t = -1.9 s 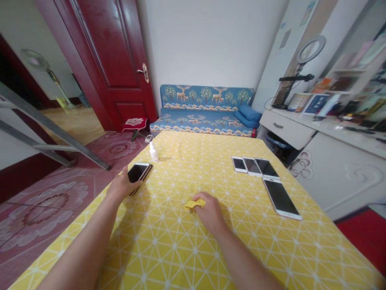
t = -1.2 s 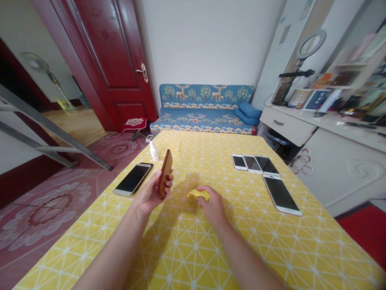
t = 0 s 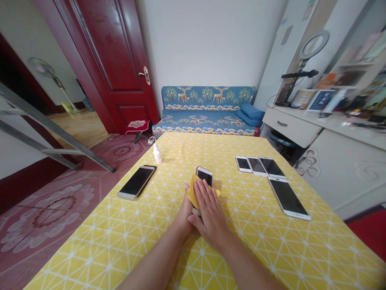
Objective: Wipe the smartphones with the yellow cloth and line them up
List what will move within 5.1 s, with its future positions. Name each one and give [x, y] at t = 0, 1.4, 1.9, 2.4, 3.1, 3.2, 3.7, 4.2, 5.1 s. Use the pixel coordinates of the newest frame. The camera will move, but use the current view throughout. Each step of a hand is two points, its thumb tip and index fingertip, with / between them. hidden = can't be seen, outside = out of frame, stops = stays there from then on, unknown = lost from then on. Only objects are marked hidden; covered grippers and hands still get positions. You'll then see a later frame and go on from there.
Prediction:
yellow cleaning cloth: [194, 192] [192, 191] [207, 191] [173, 203] [203, 182] [207, 179] [198, 189] [181, 218] [196, 238]
white smartphone in red-brown case: [204, 179] [184, 185] [194, 186] [187, 184] [203, 220] [205, 218] [192, 198] [170, 193] [251, 192]
left hand: [194, 187]/[201, 179] [176, 183]/[189, 179] [190, 186]/[196, 180] [181, 216]/[180, 190] [204, 194]/[217, 198] [204, 193]/[217, 196] [186, 188]/[196, 182] [169, 184]/[173, 175] [202, 188]/[201, 182]
right hand: [187, 215]/[196, 185] [197, 202]/[191, 187] [209, 199]/[208, 183] [173, 237]/[176, 200] [205, 192]/[203, 175] [211, 189]/[210, 173] [202, 196]/[198, 183] [188, 222]/[178, 212] [258, 197]/[258, 189]

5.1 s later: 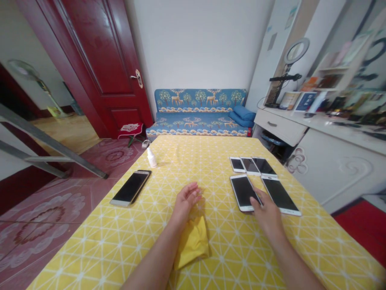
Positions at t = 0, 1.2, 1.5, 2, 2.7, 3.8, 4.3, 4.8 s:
yellow cleaning cloth: [193, 242] [193, 242] [178, 240] [186, 222] [211, 214] [206, 196] [215, 187] [204, 189]
white smartphone in red-brown case: [245, 193] [259, 190] stops
gold smartphone: [130, 188] [130, 188] [130, 188] [135, 183] [186, 183] [207, 177] [213, 216] [198, 177]
left hand: [198, 191]/[197, 185] [198, 192]/[199, 187] [179, 185]/[179, 181] [140, 190]/[123, 180] [188, 183]/[188, 181] [203, 199]/[202, 184] [215, 200]/[226, 197] [193, 187]/[202, 188]
right hand: [252, 197]/[252, 189] [217, 207]/[216, 196] [175, 249]/[169, 243] [186, 226]/[181, 219] [221, 193]/[216, 199] [188, 224]/[190, 193] [211, 195]/[217, 175] [184, 225]/[193, 191]

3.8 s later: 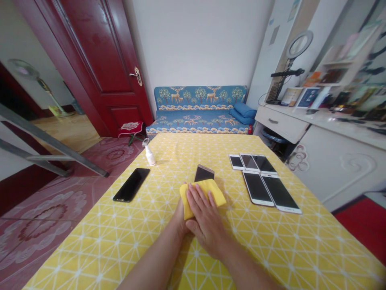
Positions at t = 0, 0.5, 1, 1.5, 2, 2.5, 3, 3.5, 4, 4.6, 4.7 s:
yellow cleaning cloth: [203, 194] [213, 185] [202, 187] [220, 189] [191, 195] [199, 188] [203, 189] [191, 198] [198, 196] [208, 187] [210, 186]
gold smartphone: [204, 175] [210, 214] [195, 174] [197, 183] [186, 177] [194, 218] [195, 202] [191, 183] [195, 180] [209, 223] [210, 224]
left hand: [200, 197]/[200, 182] [213, 198]/[224, 195] [191, 185]/[200, 186] [189, 185]/[192, 180] [192, 202]/[193, 187] [198, 190]/[210, 181] [194, 189]/[206, 184] [185, 187]/[201, 185] [188, 188]/[194, 186] [214, 200]/[220, 195] [216, 204]/[220, 194]
right hand: [184, 222]/[187, 191] [209, 193]/[215, 173] [181, 223]/[191, 188] [227, 187]/[225, 181] [187, 221]/[179, 201] [196, 204]/[192, 184] [207, 195]/[205, 179] [190, 214]/[178, 199] [191, 210]/[185, 193] [211, 193]/[207, 177] [215, 190]/[212, 175]

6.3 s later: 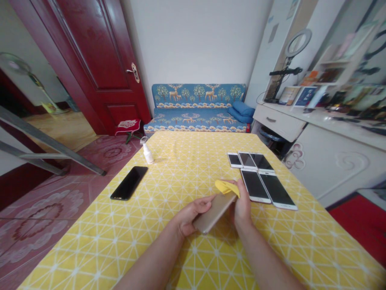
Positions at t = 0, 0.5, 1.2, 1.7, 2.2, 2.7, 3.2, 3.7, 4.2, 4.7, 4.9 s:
yellow cleaning cloth: [227, 188] [222, 191] [213, 192] [199, 199] [187, 202] [193, 200] [219, 196] [210, 231] [211, 228] stops
gold smartphone: [215, 212] [212, 216] [197, 195] [184, 190] [186, 186] [197, 185] [209, 205] [184, 185] [212, 188] [232, 183] [232, 182]
left hand: [214, 204]/[223, 198] [213, 211]/[232, 212] [194, 190]/[205, 183] [184, 188]/[193, 176] [184, 183]/[196, 178] [188, 183]/[208, 184] [207, 191]/[220, 195] [177, 178]/[189, 173] [212, 193]/[214, 183] [203, 188]/[205, 184] [160, 174]/[159, 167]
right hand: [241, 179]/[225, 180] [231, 178]/[234, 195] [217, 186]/[216, 180] [203, 201]/[196, 199] [194, 211]/[185, 211] [195, 210]/[188, 212] [223, 186]/[218, 177] [200, 205]/[201, 210] [212, 198]/[209, 183] [228, 185]/[228, 178] [222, 193]/[228, 178]

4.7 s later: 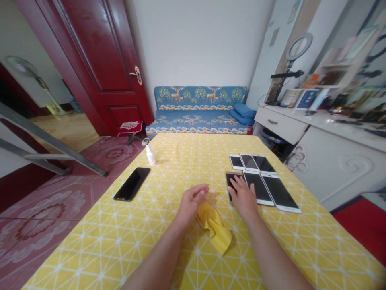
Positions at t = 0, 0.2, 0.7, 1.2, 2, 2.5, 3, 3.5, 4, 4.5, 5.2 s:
yellow cleaning cloth: [215, 228] [215, 228] [215, 228] [215, 226] [226, 188] [232, 187] [188, 185] [207, 174] [222, 176] [209, 176] [192, 189]
gold smartphone: [235, 184] [235, 184] [236, 181] [243, 184] stops
black smartphone: [132, 184] [132, 184] [137, 179] [166, 181] [199, 180] [199, 180] [202, 183] [204, 185] [212, 203] [206, 204] [195, 188]
left hand: [206, 190]/[208, 186] [163, 176]/[162, 169] [143, 183]/[127, 178] [171, 181]/[166, 176] [189, 177]/[205, 178] [191, 177]/[207, 178] unknown
right hand: [230, 187]/[230, 180] [224, 195]/[230, 180] [230, 188]/[232, 178] [212, 196]/[218, 206] [228, 185]/[227, 183] [245, 179]/[231, 175] [187, 218]/[186, 191] [197, 198]/[208, 175] [215, 185]/[227, 167] [210, 190]/[212, 171] [197, 204]/[189, 188]

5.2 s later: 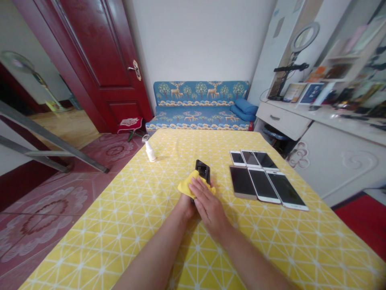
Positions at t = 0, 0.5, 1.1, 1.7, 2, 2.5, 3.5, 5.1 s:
yellow cleaning cloth: [191, 185] [182, 193] [194, 179] [225, 182] [224, 184] [205, 204] [234, 194] [240, 199]
black smartphone: [195, 185] [188, 176] [204, 176] [210, 193] [199, 180] [197, 176] [220, 203] [223, 199]
right hand: [197, 200]/[189, 184] [196, 204]/[183, 196] [198, 198]/[194, 180] [229, 177]/[222, 177] [227, 180]/[221, 178] [210, 189]/[207, 199] [239, 177]/[242, 192] [238, 177]/[236, 185]

